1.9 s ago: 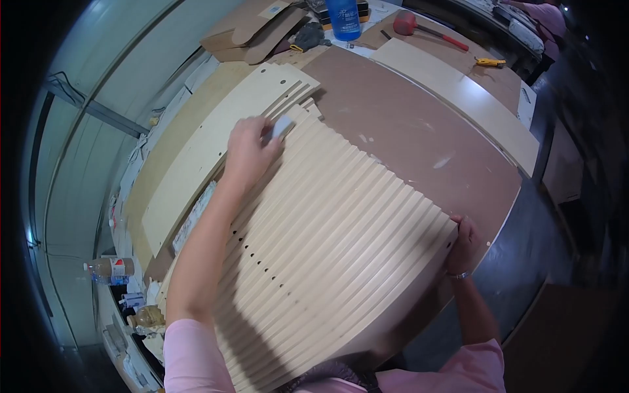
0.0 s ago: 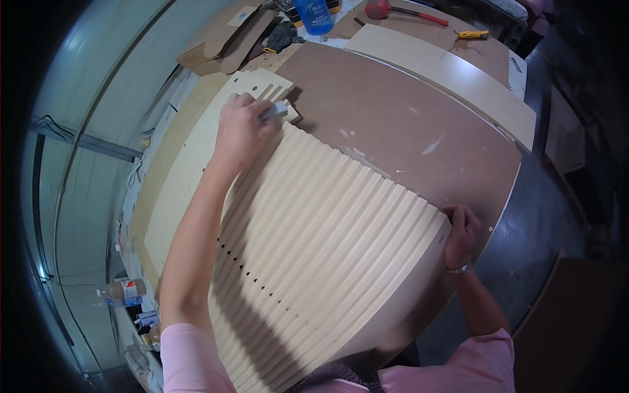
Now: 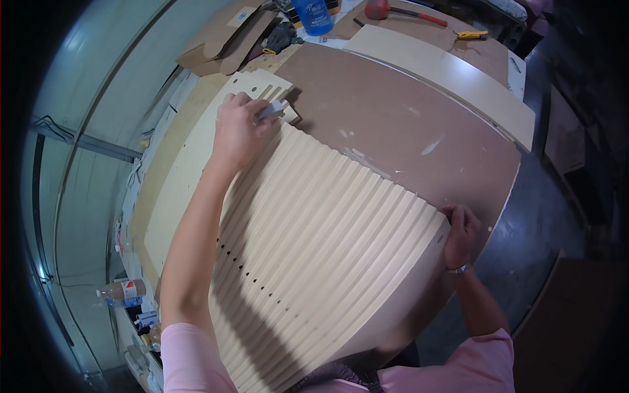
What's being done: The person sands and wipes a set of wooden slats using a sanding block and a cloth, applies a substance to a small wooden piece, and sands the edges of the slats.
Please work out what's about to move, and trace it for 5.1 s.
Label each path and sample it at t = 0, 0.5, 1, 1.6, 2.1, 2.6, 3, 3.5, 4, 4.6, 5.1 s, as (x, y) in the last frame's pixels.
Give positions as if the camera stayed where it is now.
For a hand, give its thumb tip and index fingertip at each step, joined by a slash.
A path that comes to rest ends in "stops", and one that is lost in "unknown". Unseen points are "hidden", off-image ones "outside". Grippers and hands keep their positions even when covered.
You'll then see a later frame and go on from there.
small gray block: (269, 111) (299, 126) (322, 130) (336, 168) (265, 224) (196, 351) (212, 337) (203, 305) (187, 329) (194, 303) (200, 259)
left hand: (266, 121)/(269, 105) (299, 138)/(303, 120) (320, 144)/(323, 126) (321, 181)/(325, 160) (258, 237)/(256, 219) (199, 356)/(192, 347) (213, 342)/(204, 338) (208, 311)/(200, 309) (188, 333)/(182, 333) (197, 307)/(190, 301) (206, 268)/(199, 264)
right hand: (457, 205)/(446, 210) (454, 204)/(444, 210) (450, 205)/(442, 211) (450, 204)/(441, 206) (457, 199)/(445, 199) (462, 185)/(453, 186) (425, 228)/(428, 207) (411, 225)/(416, 207) (424, 217)/(427, 198) (424, 226)/(429, 206) (419, 228)/(423, 207)

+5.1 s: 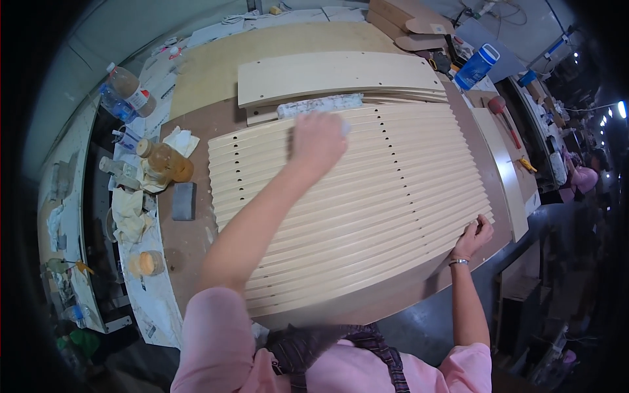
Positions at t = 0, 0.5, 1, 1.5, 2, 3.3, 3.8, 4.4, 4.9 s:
small gray block: (344, 128) (284, 130) (286, 132) (302, 127) (338, 118) (204, 164) (208, 160) (199, 189) (206, 208)
left hand: (342, 138)/(335, 130) (279, 141)/(274, 131) (276, 139)/(282, 127) (289, 129)/(299, 119) (327, 120)/(336, 111) (207, 173)/(202, 162) (205, 166)/(200, 157) (206, 198)/(199, 189) (212, 216)/(204, 209)
right hand: (475, 224)/(481, 216) (474, 224)/(480, 216) (473, 227)/(479, 219) (474, 229)/(479, 219) (474, 228)/(479, 218) (480, 223)/(484, 215) (483, 219)/(486, 214) stops

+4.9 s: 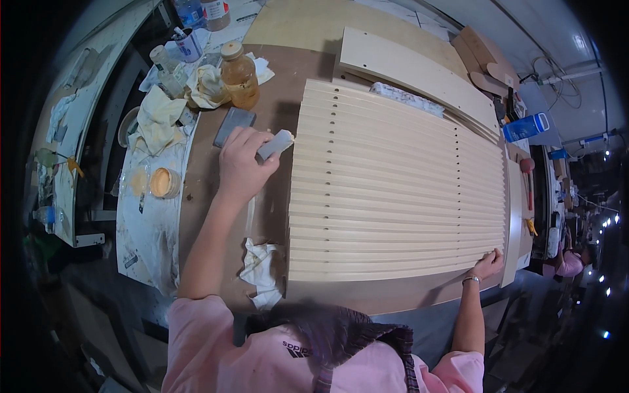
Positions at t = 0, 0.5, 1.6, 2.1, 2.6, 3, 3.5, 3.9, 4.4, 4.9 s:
small gray block: (276, 144) (273, 145) (283, 209) (281, 227) (274, 246) (291, 247) (386, 248) (406, 244) (389, 227) (164, 218)
left hand: (278, 155)/(275, 144) (274, 157)/(272, 145) (274, 212)/(272, 200) (271, 228)/(268, 217) (266, 246)/(266, 238) (278, 249)/(284, 238) (368, 247)/(380, 238) (389, 244)/(397, 235) (380, 231)/(384, 220) (169, 223)/(160, 220)

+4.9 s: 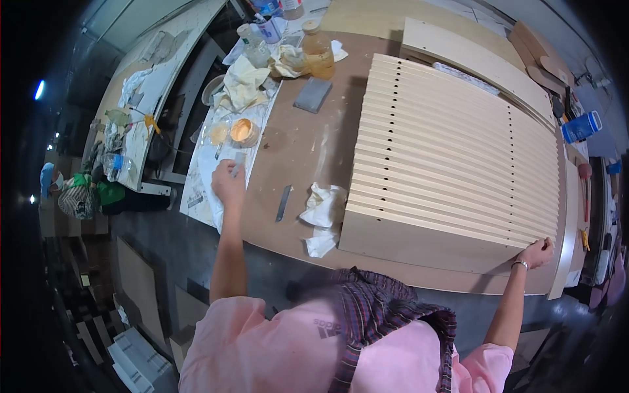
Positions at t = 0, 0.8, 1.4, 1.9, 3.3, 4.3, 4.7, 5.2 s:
small gray block: (238, 163) (221, 186) stops
crumpled white cloth: (322, 216) (332, 218) (371, 211) (489, 216) (563, 247) (557, 204) (505, 175) (526, 187)
left hand: (242, 168)/(234, 163) (335, 218)/(341, 196) (430, 205)/(433, 184) (468, 181)/(472, 170) (541, 253)/(555, 241) (538, 193)/(550, 185) (486, 176)/(496, 160) (500, 181)/(513, 173)
right hand: (543, 239)/(548, 237) (546, 240)/(549, 238) (532, 222)/(541, 217) (542, 244)/(550, 234) (545, 248)/(538, 243) (538, 235)/(536, 234) (538, 242)/(533, 242) (542, 244)/(533, 246)

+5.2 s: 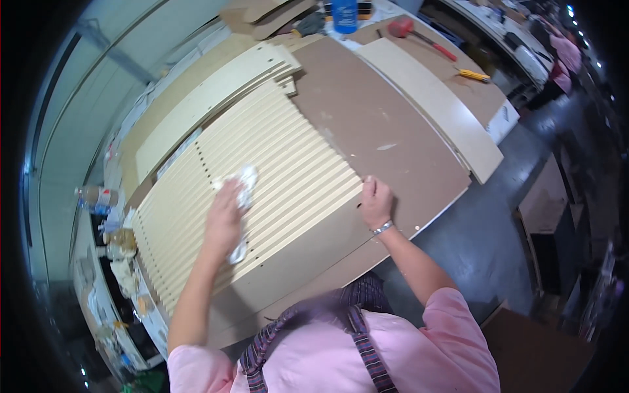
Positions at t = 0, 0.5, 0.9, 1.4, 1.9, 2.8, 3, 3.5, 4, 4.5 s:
crumpled white cloth: (242, 195) (282, 143) (269, 142) (168, 237) (255, 145) (175, 268) (157, 267) (159, 315) (185, 295) (162, 326)
left hand: (235, 211)/(239, 189) (269, 153)/(278, 136) (264, 163)/(278, 143) (176, 257)/(172, 241) (232, 161)/(243, 140) (181, 289)/(185, 279) (162, 287)/(159, 275) (162, 318)/(159, 310) (195, 300)/(190, 288) (171, 327)/(169, 320)
right hand: (367, 177)/(363, 189) (360, 183)/(356, 184) (355, 184)/(353, 188) (357, 184)/(356, 190) (356, 181)/(354, 184) (379, 179)/(375, 185) (381, 173)/(373, 176) (385, 166)/(375, 173) stops

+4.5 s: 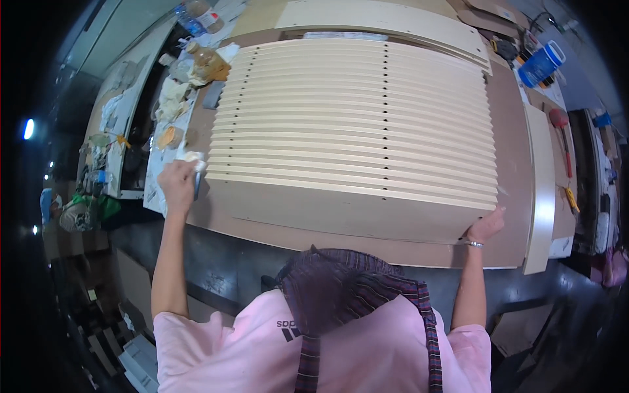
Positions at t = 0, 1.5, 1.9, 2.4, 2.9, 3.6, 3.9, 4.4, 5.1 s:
crumpled white cloth: (194, 163) (491, 118) (340, 94) (475, 114) (481, 116) (412, 53) (441, 62) (470, 70) (427, 52)
left hand: (202, 172)/(207, 163) (475, 116)/(498, 117) (329, 113)/(346, 104) (457, 132)/(477, 124) (469, 130)/(489, 127) (400, 66)/(428, 69) (431, 73)/(454, 74) (453, 71)/(471, 74) (428, 65)/(437, 56)
right hand: (501, 207)/(490, 204) (478, 208)/(473, 203) (479, 213)/(475, 208) (487, 212)/(475, 208) (486, 213)/(478, 209) (487, 216)/(479, 210) (487, 214)/(479, 210) (484, 216)/(479, 210) (487, 220)/(476, 216)

